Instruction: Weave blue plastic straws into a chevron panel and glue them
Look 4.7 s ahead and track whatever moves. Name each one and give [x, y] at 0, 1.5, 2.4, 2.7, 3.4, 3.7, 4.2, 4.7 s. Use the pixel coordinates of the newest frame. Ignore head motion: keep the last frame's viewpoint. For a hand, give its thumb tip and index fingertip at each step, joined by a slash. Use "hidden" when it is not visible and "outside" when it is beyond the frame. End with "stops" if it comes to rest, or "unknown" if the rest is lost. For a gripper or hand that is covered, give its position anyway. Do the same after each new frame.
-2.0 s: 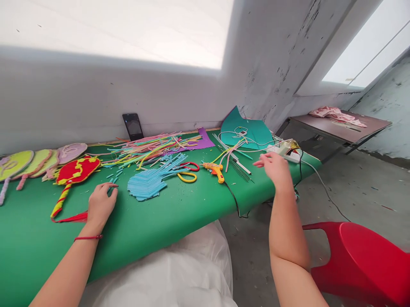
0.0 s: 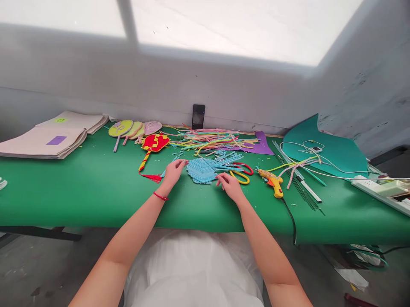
light blue woven chevron panel: [202, 171] [201, 163] [202, 156] [195, 154] stops
thin dark green wire: hidden [229, 166] [253, 148] [252, 149] [215, 184] [212, 184] [212, 185] [214, 187]
left hand: [187, 163]/[188, 163] [196, 163]/[196, 163] [191, 160]/[193, 157] [188, 157]/[190, 153] [184, 155]/[185, 151] [184, 156]/[186, 152] [185, 156]/[187, 152] [188, 157]/[188, 154]
right hand: [218, 176]/[216, 180] [235, 166]/[232, 169] [246, 165]/[241, 167] [246, 165]/[240, 168] [226, 203]/[229, 214] [223, 203]/[227, 215] stops

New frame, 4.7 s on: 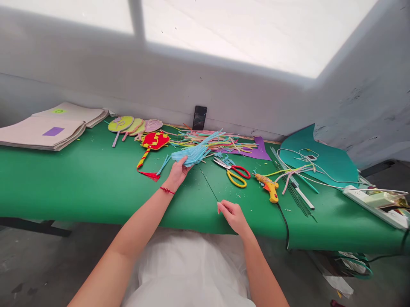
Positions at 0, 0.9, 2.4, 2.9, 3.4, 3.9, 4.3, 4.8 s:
light blue woven chevron panel: [193, 154] [200, 158] [199, 158] [198, 156] [201, 161] [197, 163] [198, 161] [197, 158]
thin dark green wire: [211, 188] [220, 211] [216, 200] [217, 199] [215, 202] [215, 202] [216, 203] [220, 207]
left hand: [188, 157]/[188, 154] [198, 162]/[198, 156] [197, 161]/[197, 158] [197, 161]/[197, 156] [198, 160]/[199, 161] [197, 161]/[200, 162] [200, 162]/[201, 159] [200, 161]/[197, 152]
right hand: [218, 204]/[221, 216] [210, 188]/[208, 195] [209, 186]/[209, 195] [209, 184]/[208, 193] [206, 187]/[205, 195] [205, 187]/[205, 196] [206, 186]/[206, 194] [209, 182]/[208, 192]

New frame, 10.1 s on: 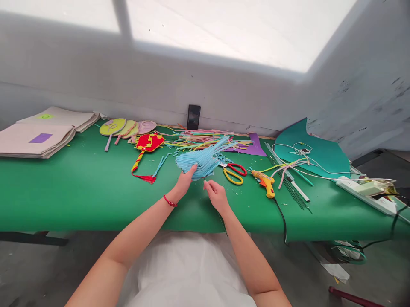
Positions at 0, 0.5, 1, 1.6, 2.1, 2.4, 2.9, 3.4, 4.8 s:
light blue woven chevron panel: [198, 162] [196, 160] [196, 160] [197, 160] [197, 160] [195, 162] [198, 159] [194, 152] [183, 138]
thin dark green wire: [214, 200] [213, 200] [213, 200] [213, 200] [214, 200] [213, 200] [225, 195] [228, 191] [208, 176]
left hand: [198, 165]/[198, 161] [192, 162]/[191, 156] [194, 163]/[191, 155] [196, 164]/[193, 156] [195, 163]/[195, 156] [186, 159]/[192, 159] [195, 162]/[192, 154] [192, 156]/[186, 148] [182, 142]/[177, 136]
right hand: [205, 183]/[206, 191] [203, 185]/[204, 194] [205, 184]/[205, 193] [204, 185]/[205, 193] [205, 181]/[205, 191] [204, 184]/[204, 193] [213, 182]/[213, 190] [212, 176]/[210, 173] [207, 152]/[203, 161]

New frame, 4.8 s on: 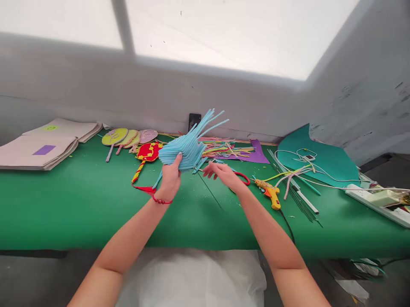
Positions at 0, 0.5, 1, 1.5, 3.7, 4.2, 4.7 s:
light blue woven chevron panel: [183, 151] [168, 155] [160, 155] [161, 158] [189, 155] [183, 164] [189, 159]
thin dark green wire: [209, 189] [190, 183] [179, 174] [180, 176] [198, 204] [197, 209] [198, 205]
left hand: [182, 155]/[176, 148] [166, 156]/[161, 151] [158, 156]/[154, 151] [160, 158]/[156, 155] [186, 161]/[182, 154] [196, 169]/[193, 164] [189, 160]/[192, 160]
right hand: [208, 164]/[204, 173] [199, 132]/[198, 133] [192, 136]/[198, 135] [192, 135]/[198, 135] unknown

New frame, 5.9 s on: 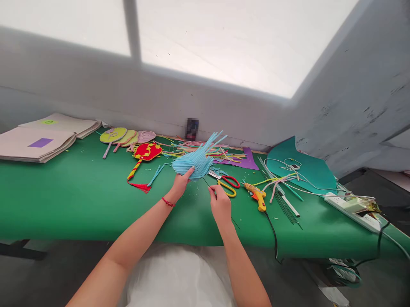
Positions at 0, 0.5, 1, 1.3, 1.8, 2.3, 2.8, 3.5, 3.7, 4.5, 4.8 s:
thin dark green wire: [220, 200] [223, 200] [236, 198] [230, 201] [226, 197] [223, 194] [221, 194] [222, 192] [225, 193] [225, 194] [222, 193]
left hand: [194, 168]/[191, 161] [197, 170]/[196, 162] [187, 166]/[193, 163] [192, 168]/[193, 163] [188, 165]/[188, 161] [190, 165]/[187, 160] [191, 166]/[189, 160] [188, 163]/[186, 156] [190, 169]/[186, 157] [188, 166]/[193, 162] [187, 164]/[186, 161]
right hand: [211, 189]/[208, 190] [213, 189]/[211, 192] [225, 185]/[223, 186] [219, 189]/[217, 189] [215, 186]/[212, 184] [212, 183]/[211, 184] [212, 183]/[208, 186] [215, 181]/[213, 181] [217, 181]/[217, 179] [215, 182]/[213, 179] [211, 183]/[209, 181]

